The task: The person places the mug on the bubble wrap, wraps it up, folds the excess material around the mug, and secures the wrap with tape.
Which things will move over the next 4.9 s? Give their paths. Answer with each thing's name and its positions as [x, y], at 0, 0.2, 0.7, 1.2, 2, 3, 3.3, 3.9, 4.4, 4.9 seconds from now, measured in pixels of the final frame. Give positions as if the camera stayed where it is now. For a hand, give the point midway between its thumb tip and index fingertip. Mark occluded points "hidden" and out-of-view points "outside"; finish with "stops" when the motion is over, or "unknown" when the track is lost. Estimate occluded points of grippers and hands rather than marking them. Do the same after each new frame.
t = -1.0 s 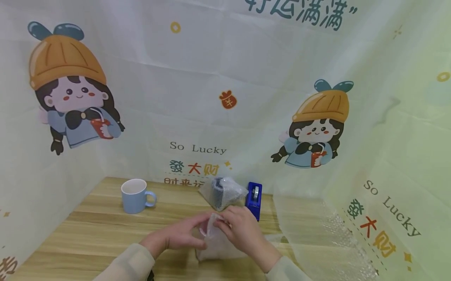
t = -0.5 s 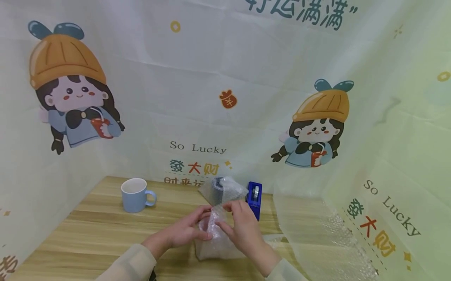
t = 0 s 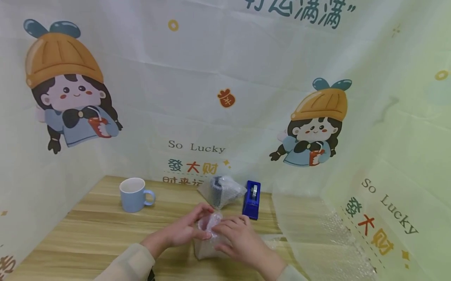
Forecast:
left hand: [210, 217] [207, 228] [207, 229] [209, 230] [204, 217] [206, 215] [207, 216] stops
right hand: [209, 231] [208, 230] [210, 229] [212, 229] [218, 225] [210, 224] [213, 225] [216, 276] [214, 237] [215, 207]

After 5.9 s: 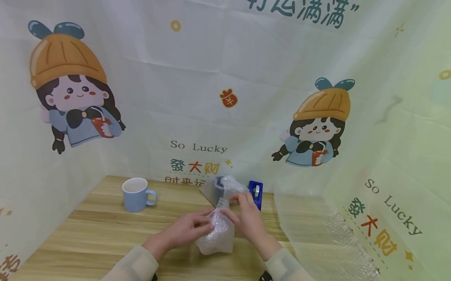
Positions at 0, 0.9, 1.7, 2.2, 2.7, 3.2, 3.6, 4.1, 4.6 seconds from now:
right hand: [221, 202] [216, 226] [215, 226] [216, 225] [219, 219] [252, 190] [252, 197] stops

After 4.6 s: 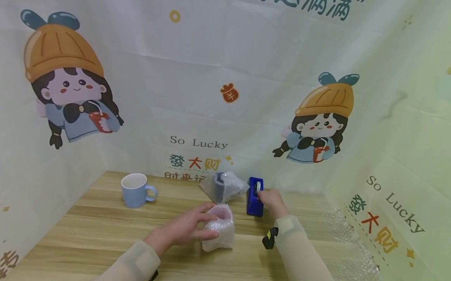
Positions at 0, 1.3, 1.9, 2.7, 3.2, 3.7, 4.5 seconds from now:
strip of clear tape: hidden [257, 197] [258, 202] [256, 219] [254, 224] [252, 218] [250, 222]
right hand: [253, 191] [248, 198] [251, 203] [244, 230] [248, 227] [249, 207] [247, 201]

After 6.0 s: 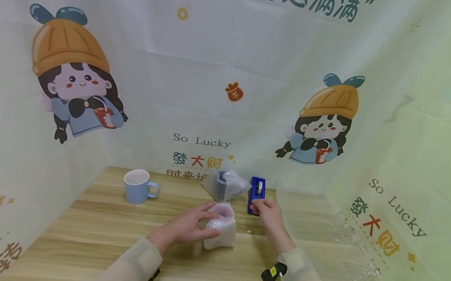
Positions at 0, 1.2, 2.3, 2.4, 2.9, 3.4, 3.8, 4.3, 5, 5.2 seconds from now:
strip of clear tape: [250, 220] [223, 207] [221, 210] [221, 210] [221, 211] [221, 213] [221, 212] [221, 213] hidden hidden
left hand: [214, 218] [217, 218] [218, 217] [218, 217] [218, 217] [218, 217] [218, 217] [219, 216] [211, 205] [208, 208]
right hand: [246, 196] [219, 187] [216, 193] [216, 194] [216, 196] [217, 200] [216, 199] [217, 200] [230, 206] [228, 215]

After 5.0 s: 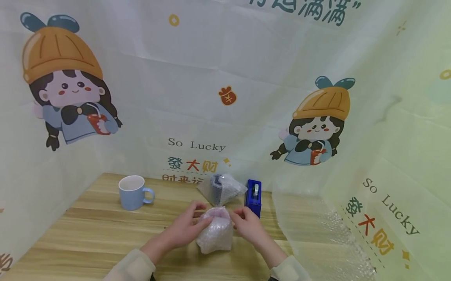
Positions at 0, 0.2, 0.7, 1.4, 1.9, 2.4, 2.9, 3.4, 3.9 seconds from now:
pink mug in bubble wrap: [216, 231] [215, 231] [204, 223] [190, 200] [192, 188] stops
left hand: [206, 209] [204, 212] [192, 218] [181, 199] [184, 187] [185, 185] [182, 191] [178, 203] [177, 208]
right hand: [226, 209] [224, 219] [209, 216] [201, 205] [205, 209] [206, 212] [228, 204] [270, 216] [281, 221]

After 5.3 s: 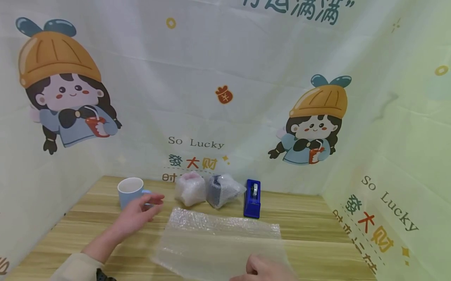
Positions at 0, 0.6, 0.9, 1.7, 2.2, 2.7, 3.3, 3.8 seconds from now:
light blue mug: [130, 193] [130, 193] [130, 193] [130, 193] [133, 195] [133, 195] [132, 194] [138, 185]
clear bubble wrap sheet: [222, 246] [218, 246] [215, 246] [209, 248] stops
left hand: [165, 200] [175, 253] [175, 253] [171, 228] [135, 180] [133, 186] [133, 188] [142, 178]
right hand: [234, 273] [231, 261] [233, 248] [231, 252] [231, 252] unknown

